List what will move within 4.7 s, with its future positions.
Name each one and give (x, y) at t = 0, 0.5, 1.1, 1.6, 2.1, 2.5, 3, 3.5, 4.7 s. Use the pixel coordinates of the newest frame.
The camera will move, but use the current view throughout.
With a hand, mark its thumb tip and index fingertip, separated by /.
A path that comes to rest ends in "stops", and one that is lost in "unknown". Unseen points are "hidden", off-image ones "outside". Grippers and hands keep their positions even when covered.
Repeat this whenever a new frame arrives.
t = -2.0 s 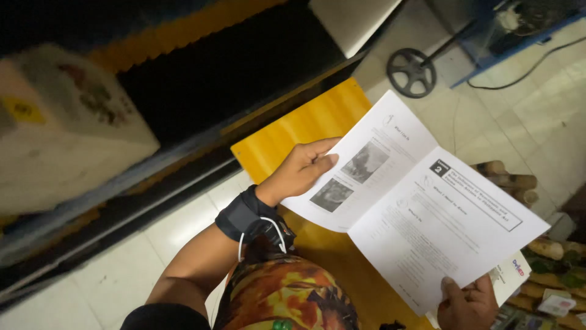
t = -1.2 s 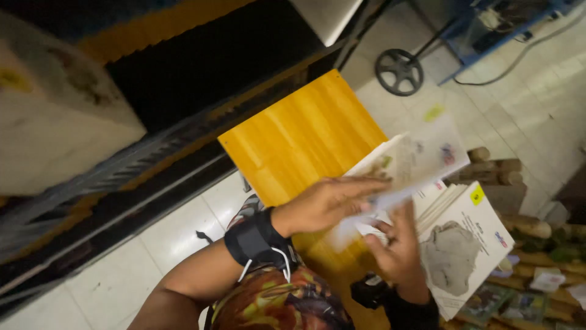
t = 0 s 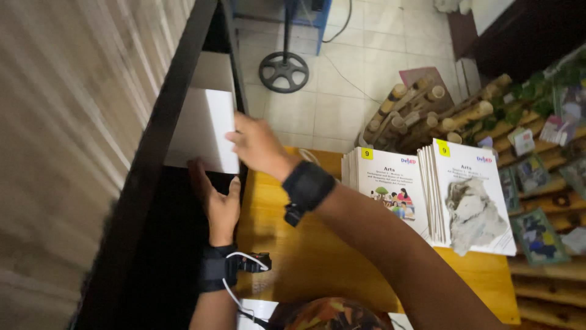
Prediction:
white Arts booklet: (203, 130) (208, 112) (216, 103) (218, 100) (235, 121) stops
white Arts booklet: (392, 191) (392, 191) (392, 191) (392, 191) (392, 191) (392, 191) (388, 201) (407, 196) (505, 206)
crumpled gray-white cloth: (474, 213) (474, 213) (474, 213) (474, 213) (474, 213) (474, 213) (505, 224) (535, 227) outside
left hand: (236, 181)/(199, 160) (258, 175)/(226, 148) (260, 175)/(226, 147) (267, 183)/(239, 147) (267, 177)/(247, 147) (309, 192)/(302, 165) (382, 220)/(369, 194) (390, 249)/(391, 210) (460, 264)/(468, 222)
right hand: (233, 143)/(220, 118) (233, 120)/(231, 116) (228, 118)/(244, 115) (240, 119)/(243, 121) (273, 152)/(275, 152) (409, 224)/(411, 219) (462, 240)/(476, 203) (493, 220)/(505, 196) (559, 244)/(576, 213)

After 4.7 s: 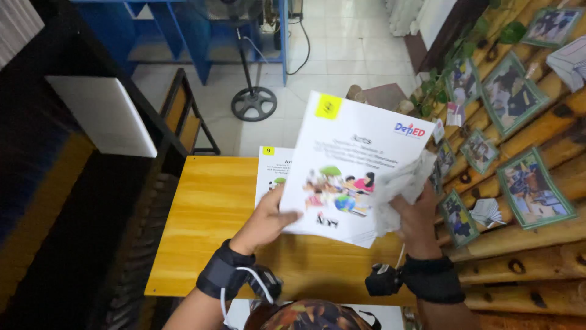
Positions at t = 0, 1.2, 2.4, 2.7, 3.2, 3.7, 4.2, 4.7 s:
white Arts booklet: (353, 170) (282, 172) (287, 199) (285, 190) (288, 187) (274, 197) stops
crumpled gray-white cloth: (405, 192) (279, 211) (351, 187) stops
left hand: (299, 217)/(305, 181) (229, 200)/(274, 178) (268, 219)/(272, 181) (265, 218)/(271, 179) (261, 207)/(269, 175) (185, 205)/(187, 185) stops
right hand: (389, 193)/(406, 166) (266, 229)/(264, 198) (269, 227)/(284, 174) (262, 231)/(277, 170) (267, 221)/(269, 174) (347, 214)/(347, 190) stops

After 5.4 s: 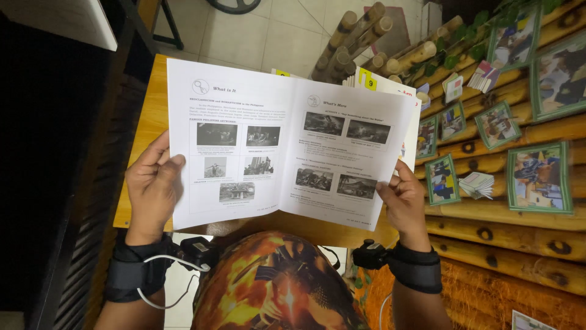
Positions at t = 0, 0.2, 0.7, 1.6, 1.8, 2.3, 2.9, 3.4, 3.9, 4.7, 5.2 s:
white Arts booklet: (287, 147) (288, 146) (288, 146) (262, 142) (260, 163) (132, 110) (68, 29) outside outside stops
white Arts booklet: (284, 129) (284, 129) (284, 129) (284, 129) (284, 129) (284, 129) (284, 129) (284, 129) (284, 129) (315, 147) (306, 145)
crumpled gray-white cloth: (379, 146) (379, 146) (379, 146) (379, 146) (379, 146) (379, 146) (379, 146) (379, 146) (379, 146) (373, 153) (377, 162)
left hand: (181, 158)/(177, 128) (180, 159)/(177, 128) (181, 160)/(178, 130) (184, 166)/(192, 130) (200, 171)/(199, 143) (59, 163)/(50, 134) (143, 94)/(71, 53) (148, 95)/(100, 47) (158, 94)/(119, 46) (288, 156)/(271, 128) (275, 177)/(268, 147)
right hand: (378, 183)/(384, 155) (379, 184)/(385, 155) (378, 184)/(382, 156) (340, 189)/(345, 154) (313, 178)/(312, 138) (208, 71)/(213, 59) outside outside (281, 103)/(284, 89) (357, 176)/(375, 160) (381, 184)/(390, 169)

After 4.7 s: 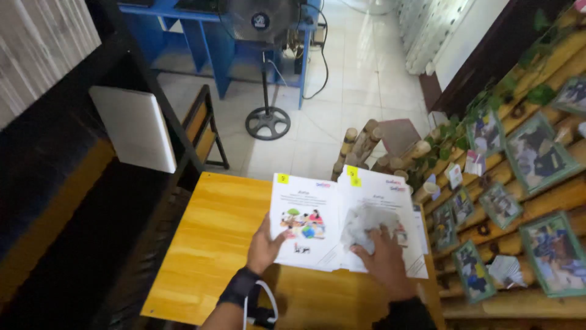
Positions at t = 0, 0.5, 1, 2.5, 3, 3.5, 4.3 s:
white Arts booklet: (305, 220) (284, 211) (336, 197) (267, 180) (281, 220) (266, 256) (289, 232)
crumpled gray-white cloth: (368, 227) (369, 233) (331, 265) (293, 220) (297, 247) (351, 234) (366, 206)
left hand: (287, 233)/(273, 211) (269, 246)/(262, 220) (339, 289)/(323, 215) (248, 251)/(257, 175) (256, 279)/(286, 206) (224, 256)/(250, 246) (267, 249)/(277, 233)
right hand: (354, 248)/(370, 232) (376, 253)/(380, 237) (332, 291)/(326, 258) (280, 234)/(295, 197) (302, 230)/(316, 203) (358, 230)/(368, 202) (300, 265)/(314, 214)

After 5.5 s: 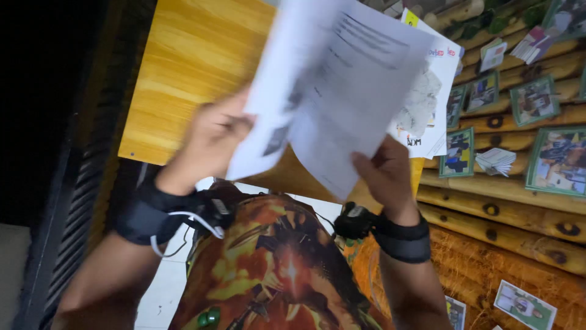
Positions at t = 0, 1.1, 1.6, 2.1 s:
white Arts booklet: (316, 96) (300, 119) (304, 116) (298, 102)
left hand: (256, 121)/(269, 90) (184, 109)/(185, 77) (187, 108)/(188, 77) (188, 125)/(178, 93)
right hand: (354, 158)/(354, 131) (371, 179)/(378, 151) (374, 178)/(379, 156) (376, 166)/(387, 138)

